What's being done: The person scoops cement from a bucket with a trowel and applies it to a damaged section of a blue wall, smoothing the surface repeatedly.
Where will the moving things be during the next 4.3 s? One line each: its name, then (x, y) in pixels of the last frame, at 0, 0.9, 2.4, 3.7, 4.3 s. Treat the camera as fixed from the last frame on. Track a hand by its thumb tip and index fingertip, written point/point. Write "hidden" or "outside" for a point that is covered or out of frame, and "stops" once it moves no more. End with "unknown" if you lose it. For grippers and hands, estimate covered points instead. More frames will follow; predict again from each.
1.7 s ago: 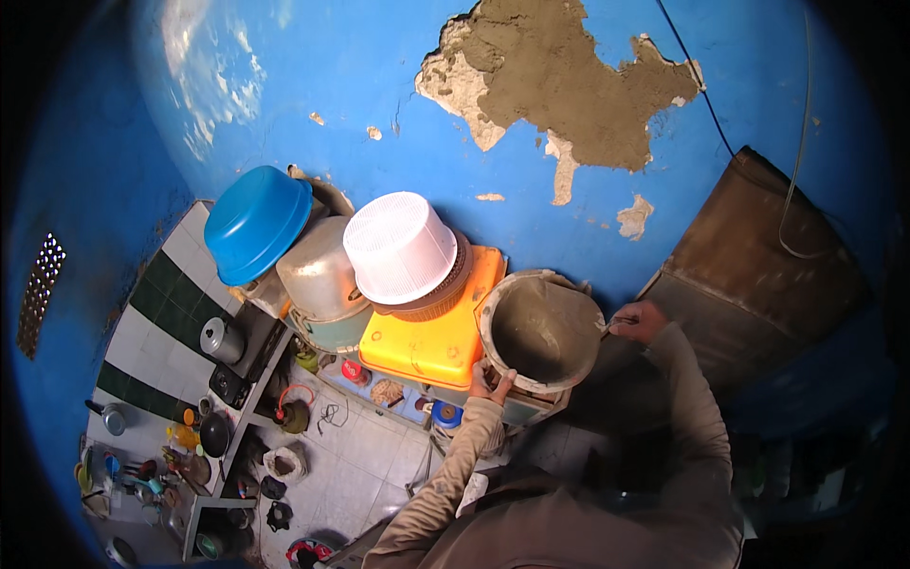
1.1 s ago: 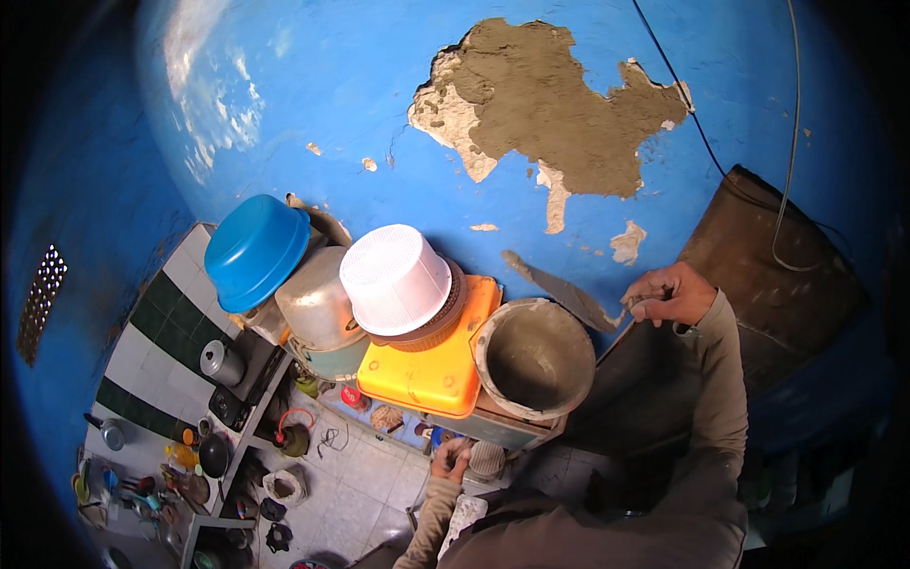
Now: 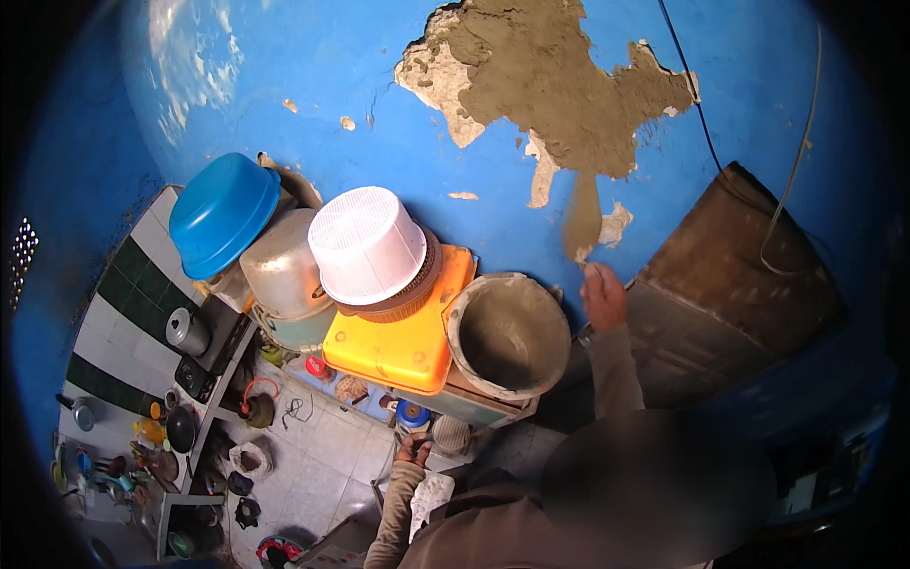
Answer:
pointed metal trowel with wooden handle: (582, 230) (578, 221) (531, 355) (554, 322) (584, 228)
left hand: (429, 446)/(424, 438) (406, 475)/(402, 470) (483, 374)/(470, 359) stops
right hand: (590, 267)/(584, 269) (576, 253)/(582, 256) (558, 354)/(554, 347) (577, 343)/(582, 330) (601, 261)/(597, 259)

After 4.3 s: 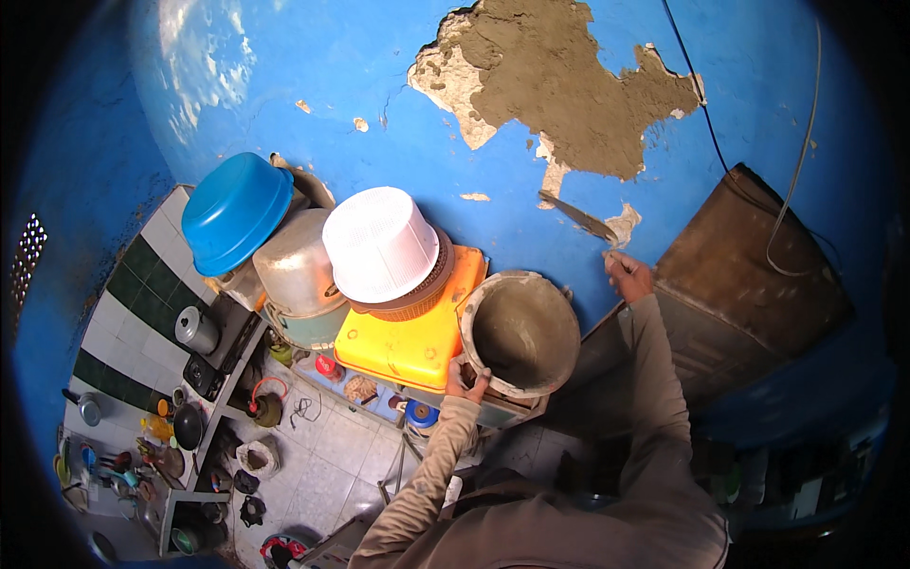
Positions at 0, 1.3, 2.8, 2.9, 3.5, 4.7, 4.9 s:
pointed metal trowel with wooden handle: (593, 228) (584, 225) (533, 356) (531, 356) (511, 347) (589, 230) (591, 232)
right hand: (610, 260)/(606, 259) (599, 256)/(601, 262) (558, 353)/(561, 352) (555, 357)/(558, 355) (540, 360)/(539, 351) (606, 261)/(604, 261) (613, 260)/(607, 266)

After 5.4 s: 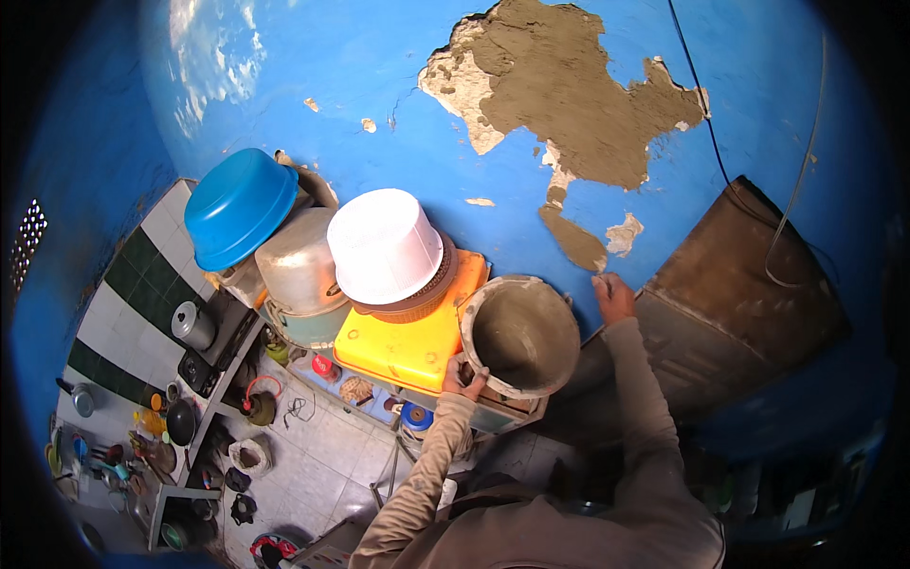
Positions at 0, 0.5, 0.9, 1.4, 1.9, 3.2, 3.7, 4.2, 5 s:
pointed metal trowel with wooden handle: (582, 246) (595, 242) (585, 251) (591, 280) (521, 360) (603, 236) (620, 231) (611, 216) (618, 226)
right hand: (598, 280)/(601, 281) (611, 270)/(615, 279) (600, 282)/(604, 288) (610, 313)/(616, 309) (545, 366)/(546, 362) (622, 271)/(620, 267) (640, 256)/(639, 271) (628, 237)/(633, 246) (627, 260)/(631, 267)

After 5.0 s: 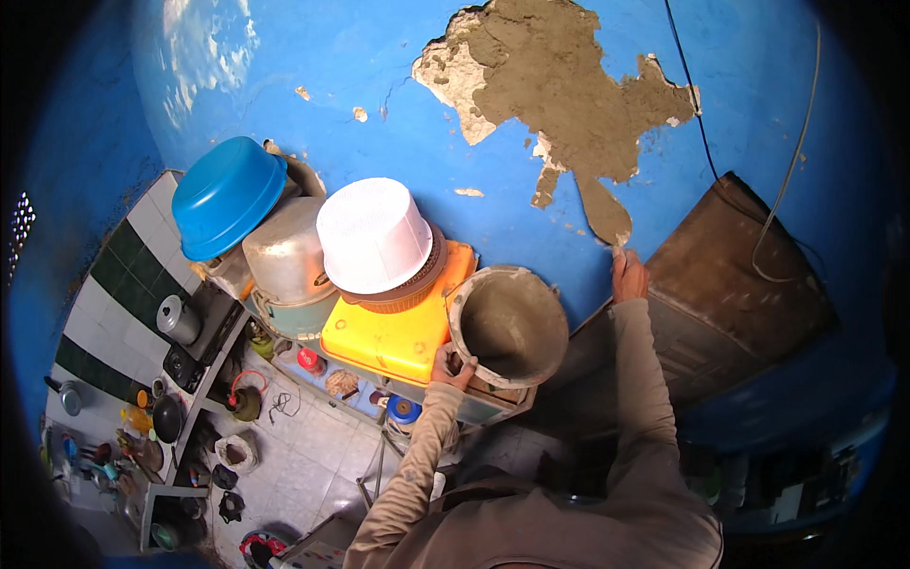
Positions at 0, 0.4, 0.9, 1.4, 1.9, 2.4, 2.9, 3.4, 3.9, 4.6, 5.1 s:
pointed metal trowel with wooden handle: (607, 218) (602, 202) (579, 219) (576, 228) (572, 238) (584, 235) (581, 231) (577, 234) (582, 242) (597, 215) (595, 212)
right hand: (617, 251)/(620, 259) (615, 230)/(621, 237) (592, 249)/(593, 259) (586, 264)/(586, 268) (583, 266)/(587, 274) (596, 261)/(604, 263) (596, 256)/(604, 260) (591, 262)/(600, 263) (596, 269)/(606, 271) (618, 243)/(626, 241) (612, 237)/(622, 240)

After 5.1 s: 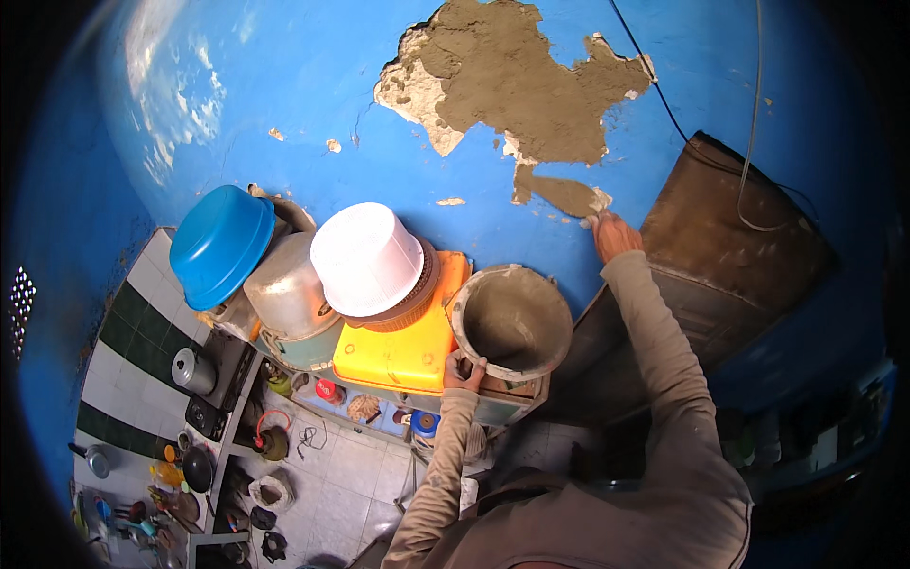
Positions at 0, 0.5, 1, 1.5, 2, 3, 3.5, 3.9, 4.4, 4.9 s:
pointed metal trowel with wooden handle: (573, 198) (601, 221) (530, 341) (527, 317) (566, 269) (577, 184) (602, 196) (601, 167) (542, 150) (555, 139)
right hand: (594, 219)/(605, 220) (618, 244)/(625, 247) (545, 337)/(542, 332) (553, 332)/(555, 320) (591, 298)/(589, 289) (595, 212)/(605, 211) (617, 226)/(627, 228) (611, 196)/(621, 206) (544, 176)/(546, 185) (554, 165)/(562, 173)

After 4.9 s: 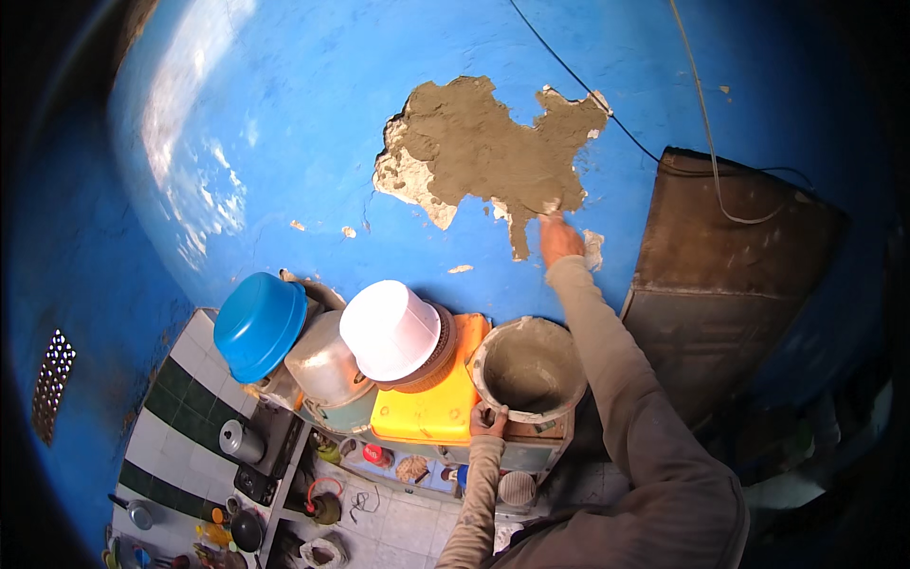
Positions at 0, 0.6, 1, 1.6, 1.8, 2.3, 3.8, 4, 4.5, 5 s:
pointed metal trowel with wooden handle: (540, 192) (551, 370) (544, 378) stops
left hand: (505, 408)/(493, 400) (506, 406)/(498, 403) (505, 414)/(500, 409) (484, 550)/(466, 539) (496, 556)/(487, 548) (508, 545)/(497, 529) (497, 547)/(482, 535) (491, 545)/(475, 535) (484, 541)/(468, 537) (486, 532)/(473, 529)
right hand: (543, 218)/(554, 223) (571, 367)/(581, 360) (544, 416)/(555, 426) (576, 443)/(584, 430) (574, 444)/(571, 432) (581, 427)/(580, 432) (564, 417)/(565, 421) (532, 412)/(537, 413) (482, 411)/(489, 410) (498, 410)/(504, 411)

